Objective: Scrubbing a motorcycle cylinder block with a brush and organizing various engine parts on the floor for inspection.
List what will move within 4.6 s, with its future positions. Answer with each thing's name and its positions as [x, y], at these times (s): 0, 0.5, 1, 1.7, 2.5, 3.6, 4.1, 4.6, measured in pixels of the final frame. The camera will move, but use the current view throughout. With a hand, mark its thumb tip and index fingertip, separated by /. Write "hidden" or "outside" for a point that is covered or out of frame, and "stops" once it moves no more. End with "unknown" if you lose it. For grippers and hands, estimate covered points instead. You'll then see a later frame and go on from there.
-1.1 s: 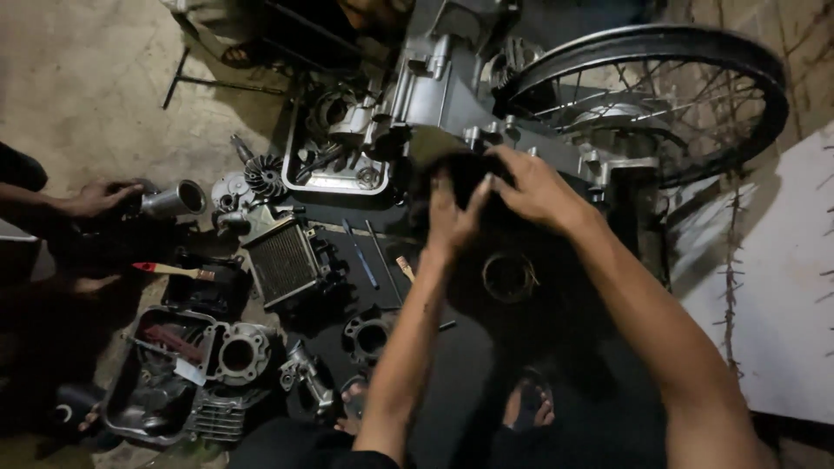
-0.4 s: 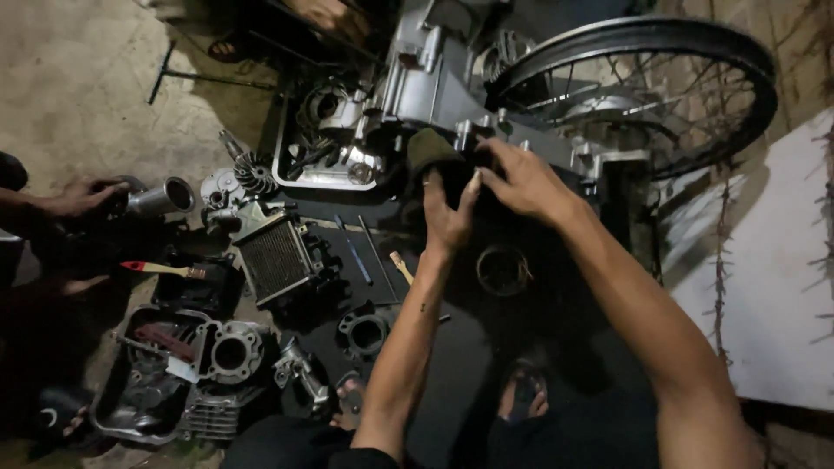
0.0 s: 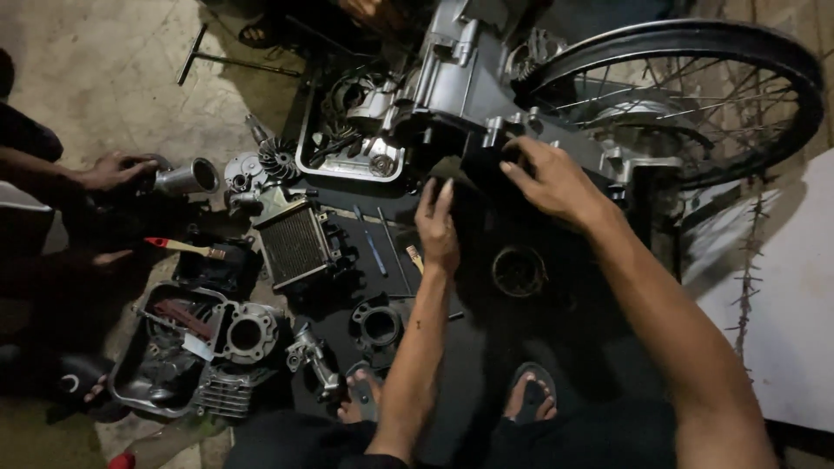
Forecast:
dark olive cloth: [460, 182] [461, 197] [474, 192] [514, 169] [517, 197] [472, 232] [456, 215] [465, 165]
left hand: [447, 186]/[441, 172] [442, 226]/[449, 199] [498, 227]/[469, 187] [483, 210]/[460, 182] [484, 227]/[481, 226] [434, 207]/[445, 214] [419, 194]/[437, 177] [450, 157]/[450, 156]
right hand: [504, 168]/[503, 147] [490, 187]/[476, 166] [478, 202]/[461, 178] [558, 139]/[549, 116] [534, 159]/[531, 137] [480, 223]/[476, 229] [462, 224]/[455, 196] [491, 156]/[476, 146]

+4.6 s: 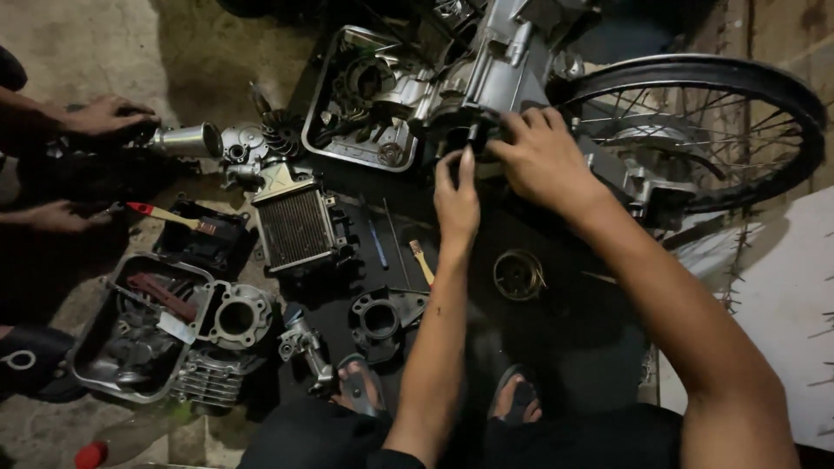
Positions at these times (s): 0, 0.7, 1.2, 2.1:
left hand: [473, 156]/[467, 156] [474, 131]/[478, 154] stops
right hand: [512, 161]/[499, 149] [503, 146]/[507, 152] [504, 161]/[508, 154] [536, 117]/[541, 108]

